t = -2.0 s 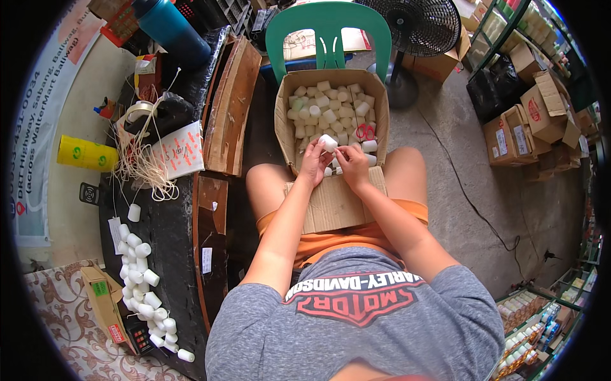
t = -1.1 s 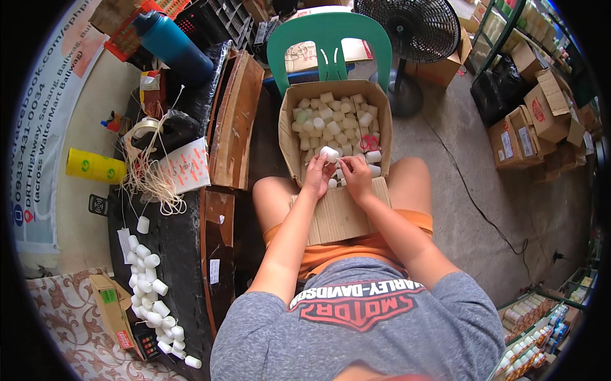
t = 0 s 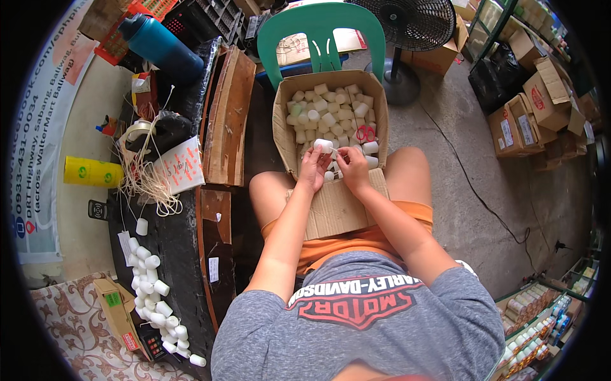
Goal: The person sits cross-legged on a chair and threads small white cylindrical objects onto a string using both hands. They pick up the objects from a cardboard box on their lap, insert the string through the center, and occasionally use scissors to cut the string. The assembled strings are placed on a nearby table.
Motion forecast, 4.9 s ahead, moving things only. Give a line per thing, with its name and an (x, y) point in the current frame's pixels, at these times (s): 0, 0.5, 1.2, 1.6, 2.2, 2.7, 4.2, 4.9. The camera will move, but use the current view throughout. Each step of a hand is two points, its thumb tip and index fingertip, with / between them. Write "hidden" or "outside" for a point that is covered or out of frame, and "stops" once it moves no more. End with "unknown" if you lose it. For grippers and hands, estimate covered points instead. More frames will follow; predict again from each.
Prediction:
thin cream string: (334, 151) (336, 152) hidden hidden hidden (335, 153) (331, 139) (343, 142)
pink-handled scissors: (365, 133) (365, 133) (365, 133) (365, 133) (365, 133) (365, 133) (365, 134) (356, 161)
left hand: (319, 147)/(319, 146) (322, 146)/(320, 145) (325, 148)/(323, 145) (325, 147)/(324, 146) (326, 148)/(322, 145) (323, 147)/(320, 145) (334, 151)/(340, 150) (339, 150)/(341, 148)
right hand: (339, 154)/(340, 151) (339, 154)/(341, 152) (339, 154)/(341, 153) (338, 155)/(340, 152) (338, 155)/(340, 154) (338, 156)/(340, 153) (364, 134)/(374, 130) (352, 166)/(364, 158)

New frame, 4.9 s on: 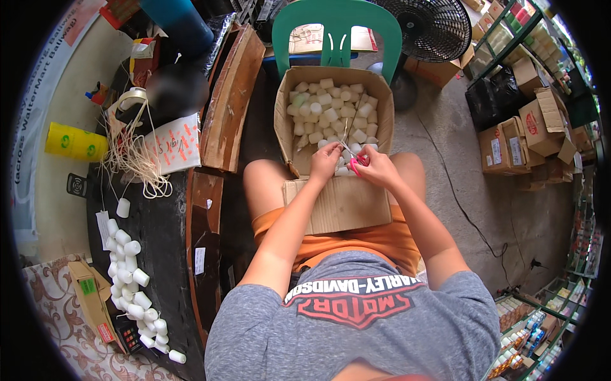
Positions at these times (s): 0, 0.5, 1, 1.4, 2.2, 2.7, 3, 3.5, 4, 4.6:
small white cylindrical cap: hidden hidden (324, 153) (323, 150) (321, 144) (322, 145) (329, 146) (317, 143) (327, 146) (334, 142)
thin cream string: (344, 139) (338, 144) (327, 147) (330, 145) (333, 152) (334, 152) (335, 155) (330, 151) (335, 153) (338, 125)
pink-handled scissors: (357, 160) (371, 153) (376, 125) stops
left hand: (339, 147)/(341, 145) (336, 143)/(340, 146) (321, 142)/(328, 144) (324, 142)/(332, 143) (310, 139)/(322, 140) (312, 139)/(321, 139) (321, 140)/(327, 141) (307, 138)/(315, 139) (321, 140)/(322, 140) (346, 144)/(334, 115)
right hand: (353, 165)/(364, 158) (370, 152)/(373, 145) (327, 157)/(332, 155) (332, 150)/(331, 153) (336, 156)/(339, 156) (337, 155)/(340, 156) (335, 156)/(338, 154) (337, 156)/(339, 155) (337, 155)/(340, 153) (342, 135)/(342, 128)

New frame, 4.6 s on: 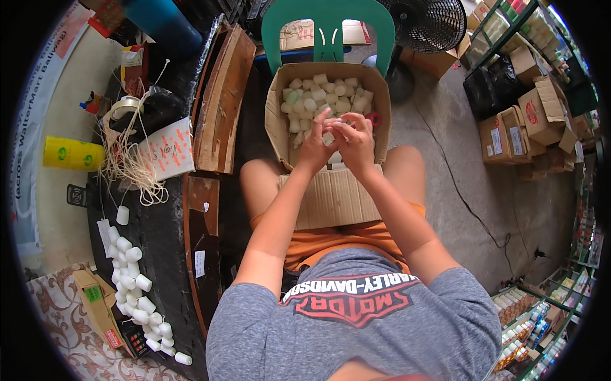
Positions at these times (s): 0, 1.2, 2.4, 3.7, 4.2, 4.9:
small white cylindrical cap: (328, 138) (321, 160) (324, 167) (325, 166) hidden hidden
thin cream string: (331, 121) (325, 148) (326, 154) (328, 156) (329, 155) (334, 154)
left hand: (341, 140)/(327, 110) (322, 149)/(325, 151) (325, 156)/(328, 158) (326, 156)/(329, 158) stops
right hand: (336, 130)/(335, 124) (328, 150)/(325, 137) (329, 159)/(331, 156) (333, 160)/(333, 157) (333, 156)/(337, 153) (336, 150)/(340, 149)

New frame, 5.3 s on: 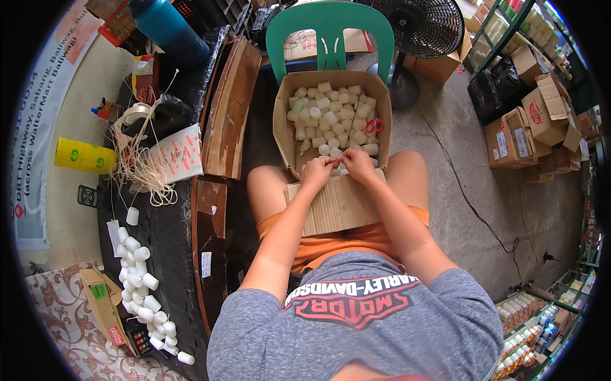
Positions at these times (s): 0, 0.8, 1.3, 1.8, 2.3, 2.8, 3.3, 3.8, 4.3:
thin cream string: (340, 161) (348, 162) (345, 157) (343, 160) (354, 150) (354, 152) (371, 158) (377, 137) (377, 125)
left hand: (334, 163)/(333, 163) (340, 163)/(338, 162) (343, 167)/(341, 165) (344, 169)/(343, 166) (342, 163)/(341, 161) (339, 166)/(338, 164) (341, 168)/(339, 165) (344, 167)/(341, 165) (339, 152)/(344, 143)
right hand: (340, 159)/(342, 158) (354, 143)/(353, 151) (351, 147)/(343, 142) (351, 150)/(346, 148) (366, 133)/(368, 131) (370, 143)/(373, 141) (400, 156)/(392, 156) (395, 127)/(386, 126) (388, 123)/(378, 121)

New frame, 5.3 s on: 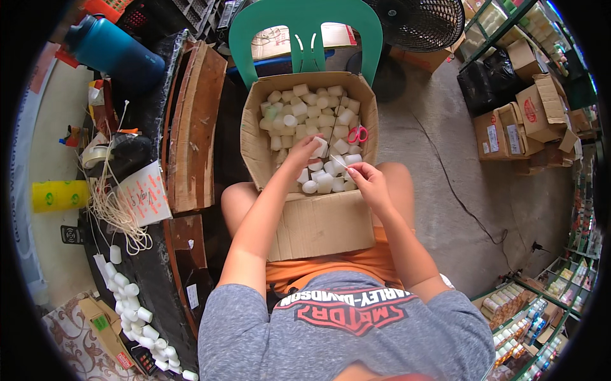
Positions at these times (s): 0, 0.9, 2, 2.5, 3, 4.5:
small white cylindrical cap: (320, 148) (310, 170) (313, 170) (322, 164) (330, 166) (318, 187)
thin cream string: (339, 162) (325, 184) (327, 180) (329, 175) (331, 169) (375, 183)
left hand: (320, 143)/(321, 141) (295, 167)/(311, 166) (306, 172)/(307, 160) (327, 170)/(313, 144) (336, 172)/(333, 155) (317, 174)/(321, 179)
right hand: (350, 169)/(348, 170) (331, 190)/(335, 187) (334, 183)/(337, 182) (330, 174)/(331, 165) (353, 160)/(349, 155) (330, 173)/(332, 171)

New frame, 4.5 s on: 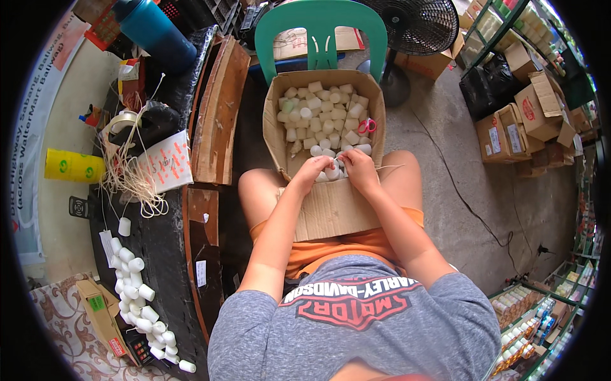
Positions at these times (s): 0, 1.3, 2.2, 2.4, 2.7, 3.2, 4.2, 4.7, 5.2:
thin cream string: (384, 167) (321, 190) (334, 163) (334, 162) (334, 162) (334, 163) (332, 164) (333, 163) (342, 158)
right hand: (342, 158)/(344, 157) (340, 167)/(342, 165) (338, 162)/(339, 161) (338, 162)/(338, 161) (337, 164)/(339, 161) (337, 166)/(337, 161) (335, 166)/(339, 164) (338, 162)/(340, 169) (353, 150)/(351, 156)

